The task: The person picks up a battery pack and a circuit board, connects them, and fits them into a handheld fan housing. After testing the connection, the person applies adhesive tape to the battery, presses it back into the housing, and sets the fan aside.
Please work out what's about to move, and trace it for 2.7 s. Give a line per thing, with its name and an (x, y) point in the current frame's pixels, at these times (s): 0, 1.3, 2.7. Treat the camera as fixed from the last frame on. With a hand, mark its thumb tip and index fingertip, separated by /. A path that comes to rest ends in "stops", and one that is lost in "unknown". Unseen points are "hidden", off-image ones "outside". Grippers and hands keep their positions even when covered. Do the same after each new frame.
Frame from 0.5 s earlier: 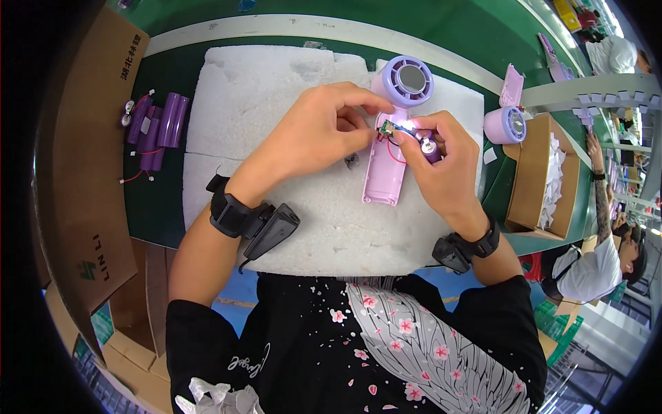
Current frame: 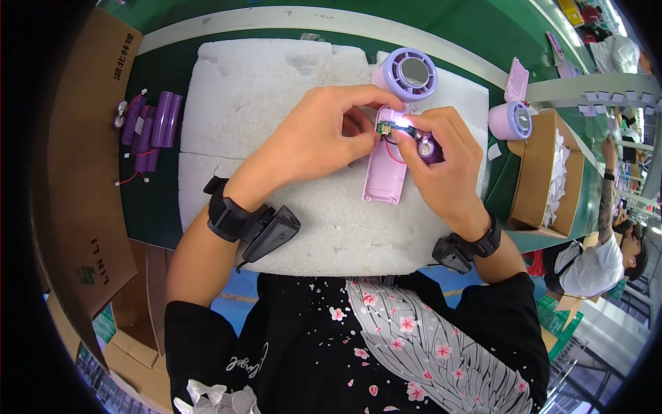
purple battery pack with wires: (429, 149) (409, 132) (413, 131)
pink and lilac handheld fan housing: (394, 126) (379, 107) (385, 106)
left hand: (363, 140)/(392, 112) (364, 122)/(388, 102) (373, 123)/(395, 104)
right hand: (398, 135)/(408, 121) (428, 137)/(431, 125) (432, 148)/(434, 142)

